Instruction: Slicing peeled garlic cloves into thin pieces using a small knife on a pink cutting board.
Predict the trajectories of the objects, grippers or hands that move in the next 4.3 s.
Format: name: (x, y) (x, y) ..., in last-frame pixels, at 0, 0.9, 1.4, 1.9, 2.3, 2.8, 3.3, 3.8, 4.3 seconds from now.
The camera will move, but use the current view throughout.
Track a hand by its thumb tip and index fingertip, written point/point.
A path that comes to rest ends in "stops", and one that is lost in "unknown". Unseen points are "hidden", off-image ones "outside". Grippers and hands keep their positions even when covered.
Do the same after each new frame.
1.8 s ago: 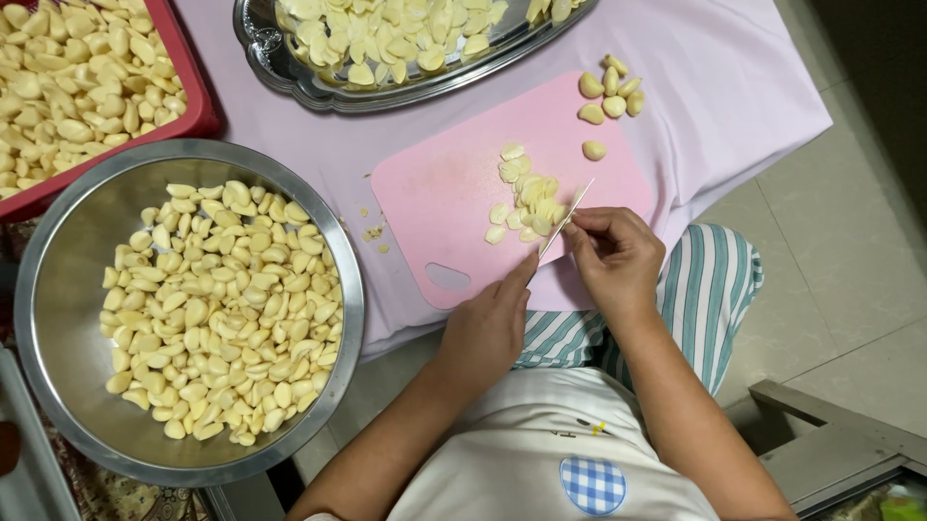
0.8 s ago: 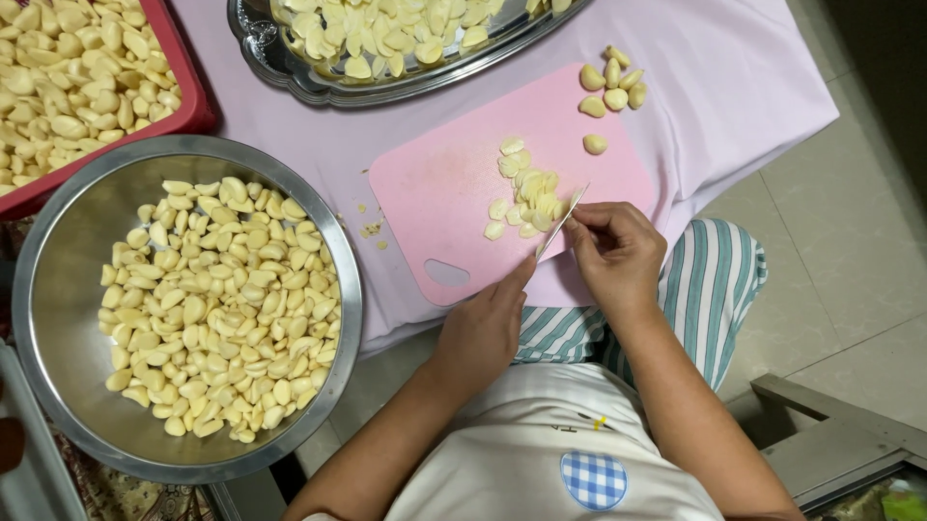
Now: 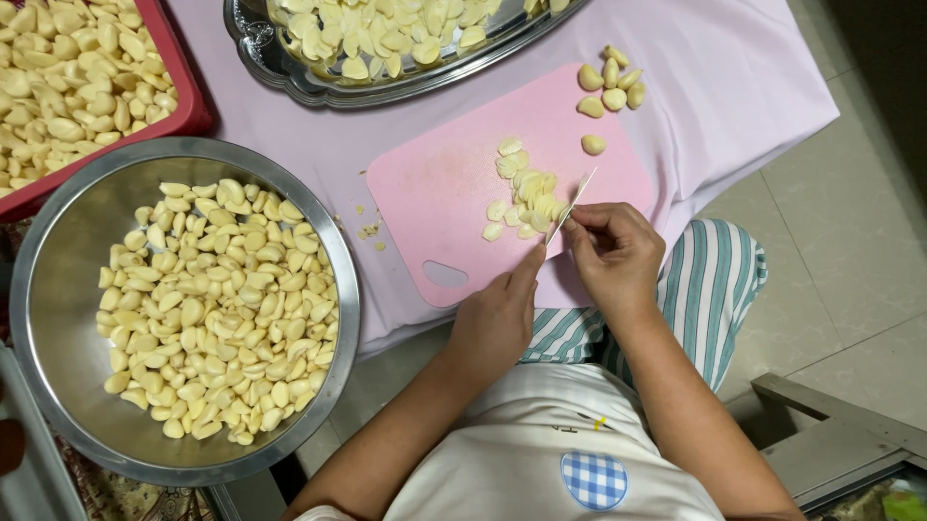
small knife with dark handle: (561, 220) (537, 235) (524, 236) (522, 233) (521, 231) (519, 231) (516, 234) (515, 238) (501, 245)
partly sliced garlic clove: (566, 217) (565, 224) (619, 144) outside outside (556, 3) stops
left hand: (528, 286)/(537, 248) (514, 282)/(523, 246) (498, 281)/(503, 257) (497, 285)/(505, 258) (496, 283)/(503, 257) (496, 285)/(500, 258) (494, 284)/(491, 254) (498, 277)/(497, 245) (480, 292)/(477, 259)
right hand: (570, 219)/(574, 216) (562, 226)/(569, 222) (617, 148)/(632, 129) outside outside (576, 53)/(570, 36) (561, 193)/(555, 174) (541, 216)/(535, 198) (534, 208)/(532, 194)

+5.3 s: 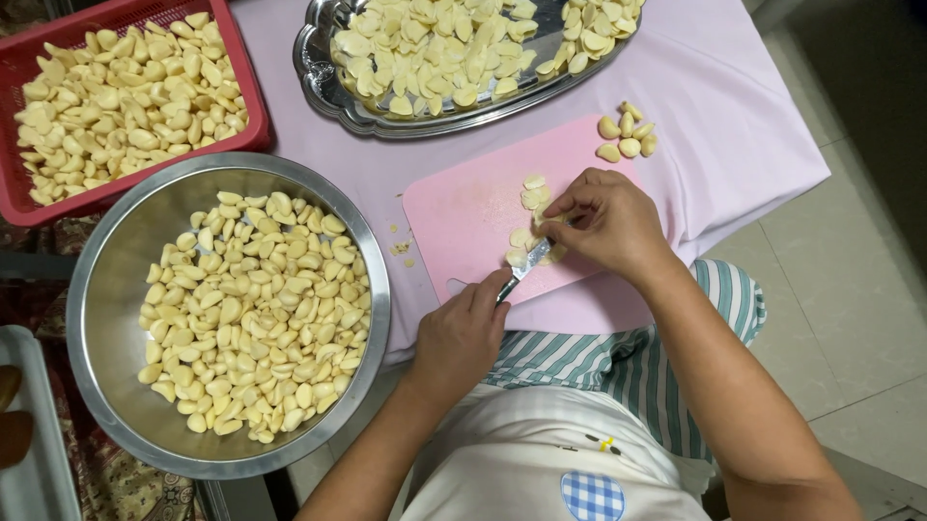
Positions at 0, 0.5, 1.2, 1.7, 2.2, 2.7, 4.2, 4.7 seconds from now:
small knife with dark handle: (523, 266) (537, 269) (540, 257) (563, 248) (578, 256) (572, 249) (570, 266) (568, 260)
peeled garlic clove: hidden hidden (607, 186) (626, 209) (620, 230) (607, 250) (594, 247) (588, 246)
left hand: (503, 306)/(505, 274) (513, 306)/(515, 273) (511, 309)/(511, 278) (531, 300)/(535, 265) (541, 310)/(548, 275) (538, 307)/(546, 266) (540, 318)/(548, 283) (535, 319)/(544, 281)
right hand: (542, 232)/(549, 217) (540, 231)/(545, 216) (608, 197)/(601, 178) (641, 216)/(624, 198) (633, 243)/(618, 220) (611, 269)/(614, 235) (590, 257)/(597, 235) (587, 252)/(595, 241)

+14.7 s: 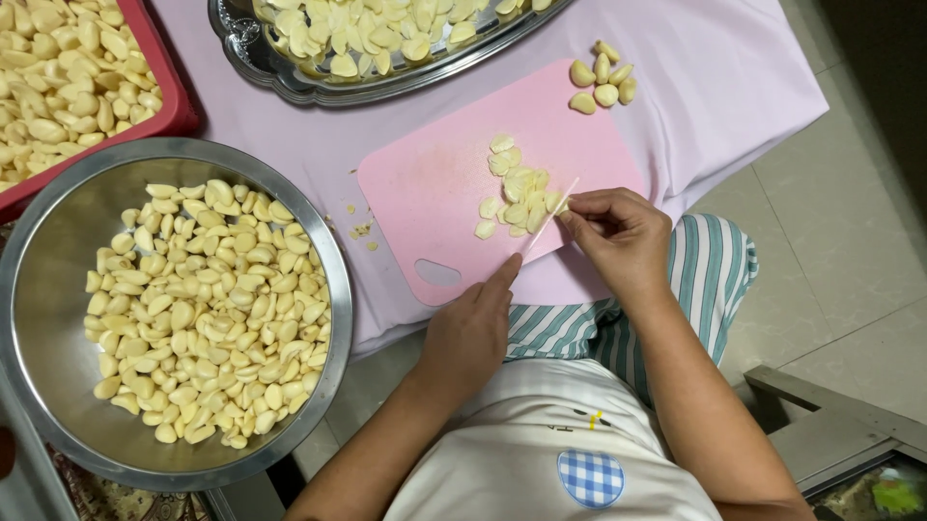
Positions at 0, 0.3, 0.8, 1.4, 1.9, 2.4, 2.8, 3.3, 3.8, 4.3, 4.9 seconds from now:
left hand: (501, 299)/(511, 259) (503, 296)/(512, 260) (503, 298)/(510, 259) (506, 297)/(515, 258) (515, 287)/(522, 248) (517, 288)/(524, 249) (517, 289)/(524, 250) (514, 291)/(523, 250) (504, 303)/(512, 265) (505, 299)/(513, 262) (510, 294)/(517, 256)

